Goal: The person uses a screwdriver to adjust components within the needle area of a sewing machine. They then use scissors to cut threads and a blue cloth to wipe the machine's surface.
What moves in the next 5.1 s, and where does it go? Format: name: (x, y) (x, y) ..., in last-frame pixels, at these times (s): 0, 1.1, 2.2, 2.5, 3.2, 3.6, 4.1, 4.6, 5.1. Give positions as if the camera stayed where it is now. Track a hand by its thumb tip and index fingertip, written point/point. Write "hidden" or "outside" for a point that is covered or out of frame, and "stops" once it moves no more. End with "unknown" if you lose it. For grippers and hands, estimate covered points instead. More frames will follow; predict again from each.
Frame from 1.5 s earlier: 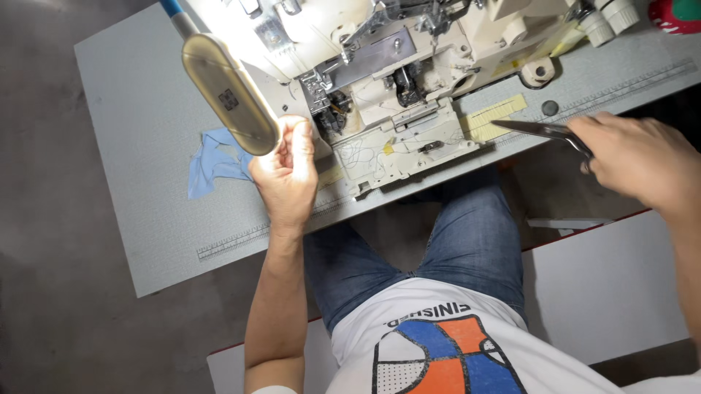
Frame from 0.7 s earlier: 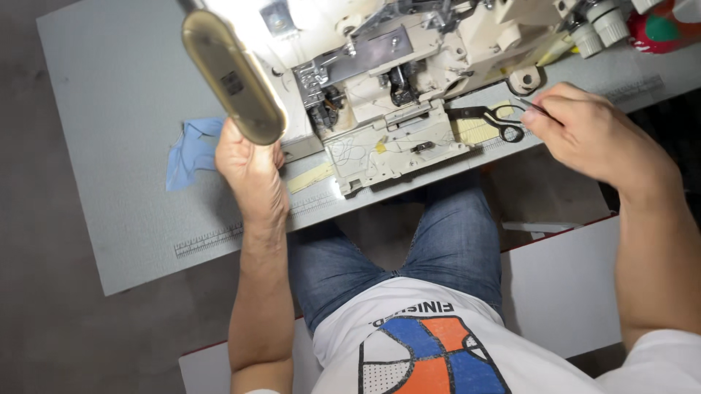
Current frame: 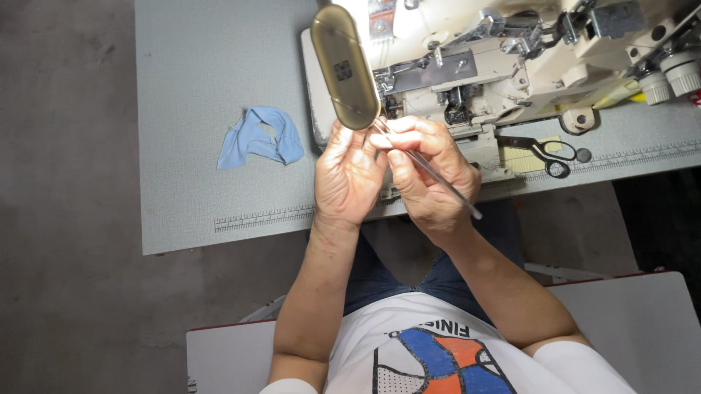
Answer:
metal tweezers: (429, 170) (410, 172) (429, 126) (428, 116) (421, 115) (420, 120) (417, 121) (415, 120) (424, 111)
left hand: (348, 121)/(350, 115) (350, 120)/(355, 109) (376, 97)/(354, 97) (384, 100)/(363, 95) (378, 95)/(353, 105) (381, 96)/(357, 103) (379, 99)/(354, 107) (375, 102)/(367, 87) (371, 91)/(368, 85)
right hand: (391, 153)/(397, 141) (369, 147)/(373, 133) (400, 107)/(401, 97) (396, 97)/(396, 91) (392, 96)/(391, 89) (390, 99)/(393, 91) (389, 100)/(393, 92) (394, 103)/(393, 90) (398, 97)/(399, 84)

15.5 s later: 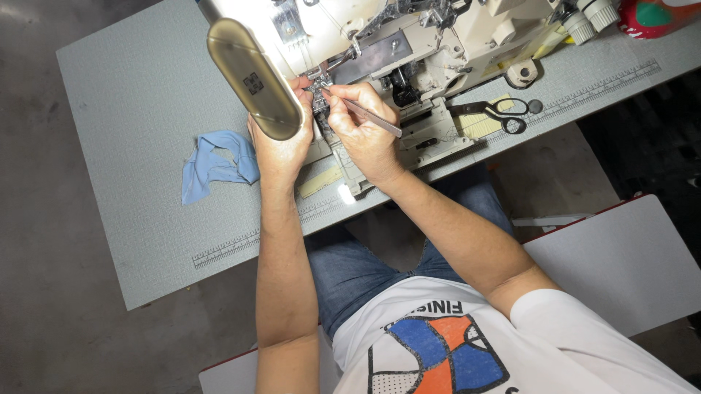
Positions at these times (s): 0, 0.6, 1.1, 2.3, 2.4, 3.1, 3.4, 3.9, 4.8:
metal tweezers: (363, 112) (362, 114) (374, 104) (371, 96) (372, 94) (371, 100) (399, 99) (404, 106) (502, 124)
left hand: (307, 93)/(304, 79) (309, 93)/(303, 78) (304, 93)/(311, 84) (303, 92)/(310, 84) (303, 92)/(309, 85) (303, 94)/(308, 83) (298, 106)/(312, 93) (286, 121)/(298, 110) (342, 151)/(350, 143)
right hand: (335, 99)/(332, 89) (333, 101)/(330, 89) (338, 96)/(336, 85) (335, 88)/(336, 85) (339, 88)/(336, 85) (338, 91)/(335, 81) (377, 84)/(361, 87) (387, 91)/(362, 100) (498, 128)/(490, 115)

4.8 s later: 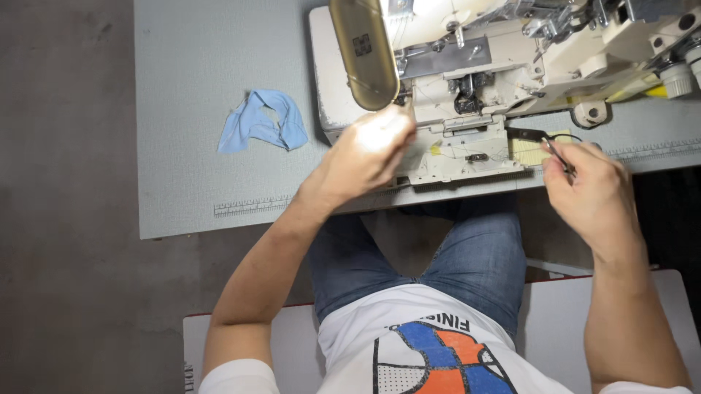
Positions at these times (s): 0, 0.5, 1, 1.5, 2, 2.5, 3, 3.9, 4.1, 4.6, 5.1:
black-handled scissors: (539, 137) (549, 137) (620, 177) (412, 152) (501, 173) (545, 161) (543, 188) outside outside outside (501, 148)
left hand: (397, 141)/(409, 135) (371, 124)/(370, 131) (359, 143)/(365, 139) (389, 210)/(399, 209) (445, 176)/(433, 179) (393, 160)/(391, 161) (388, 141)/(382, 144) (384, 133)/(387, 133) (385, 133)/(387, 132) (372, 144)/(378, 144) (395, 166)/(401, 169)
right hand: (554, 161)/(549, 146) (569, 151)/(568, 143) (598, 195)/(604, 181) (390, 154)/(380, 164) (471, 187)/(468, 187) (525, 172)/(526, 178) (511, 206)/(503, 189) outside outside outside (451, 130)/(459, 156)

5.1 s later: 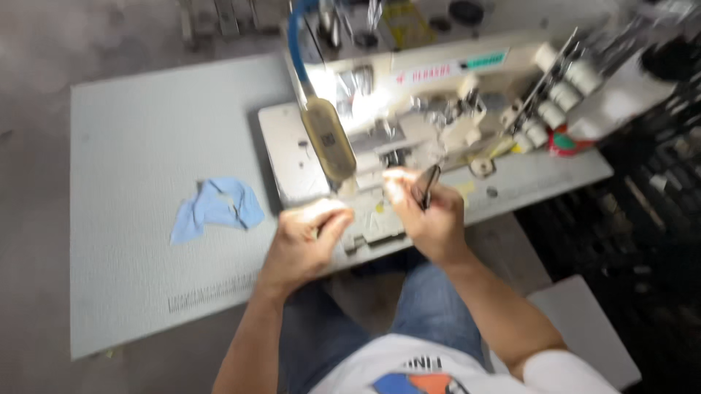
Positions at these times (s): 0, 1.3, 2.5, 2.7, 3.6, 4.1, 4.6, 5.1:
black-handled scissors: (427, 188) (398, 217) (443, 198) (497, 206) (406, 229) (342, 238) (345, 228) (425, 222)
left hand: (352, 214)/(357, 215) (310, 201)/(313, 201) (306, 203)/(309, 203) (319, 198)/(324, 199) (310, 176)/(307, 191) (317, 179)/(320, 185) (319, 184)/(320, 190) (318, 184)/(328, 193)
right hand: (390, 180)/(399, 198) (378, 197)/(368, 199) (439, 192)/(429, 181) (438, 204)/(430, 181) (425, 279)/(392, 256) (354, 291)/(329, 235) (343, 288)/(336, 220) (447, 265)/(431, 216)

